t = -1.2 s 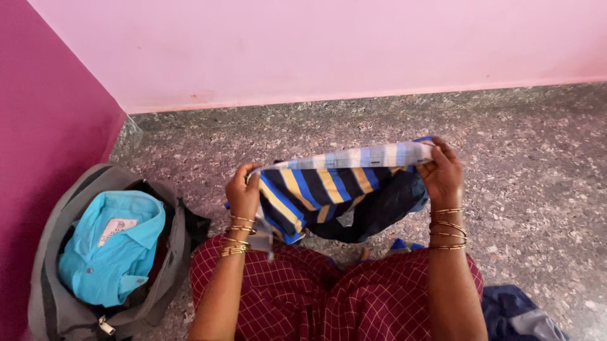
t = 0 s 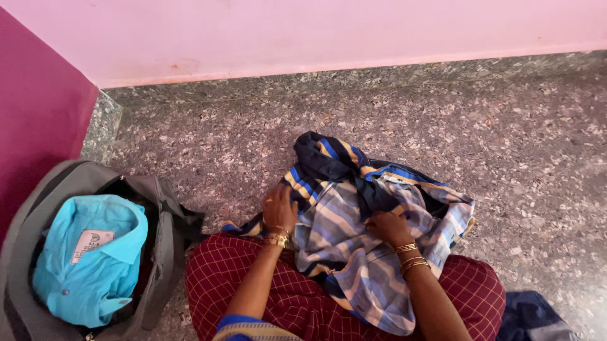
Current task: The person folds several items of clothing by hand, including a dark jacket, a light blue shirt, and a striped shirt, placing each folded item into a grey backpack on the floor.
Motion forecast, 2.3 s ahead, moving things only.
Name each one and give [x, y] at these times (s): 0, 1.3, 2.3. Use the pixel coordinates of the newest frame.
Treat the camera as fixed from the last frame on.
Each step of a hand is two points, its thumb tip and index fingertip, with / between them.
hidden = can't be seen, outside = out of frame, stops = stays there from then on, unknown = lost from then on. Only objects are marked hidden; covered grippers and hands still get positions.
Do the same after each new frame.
blue and yellow striped shirt: [365, 223] [345, 219] [327, 218]
left hand: [298, 203]/[292, 195] [213, 199]/[212, 200] [217, 202]/[201, 181]
right hand: [370, 229]/[370, 225] [470, 125]/[460, 130] [358, 164]/[361, 164]

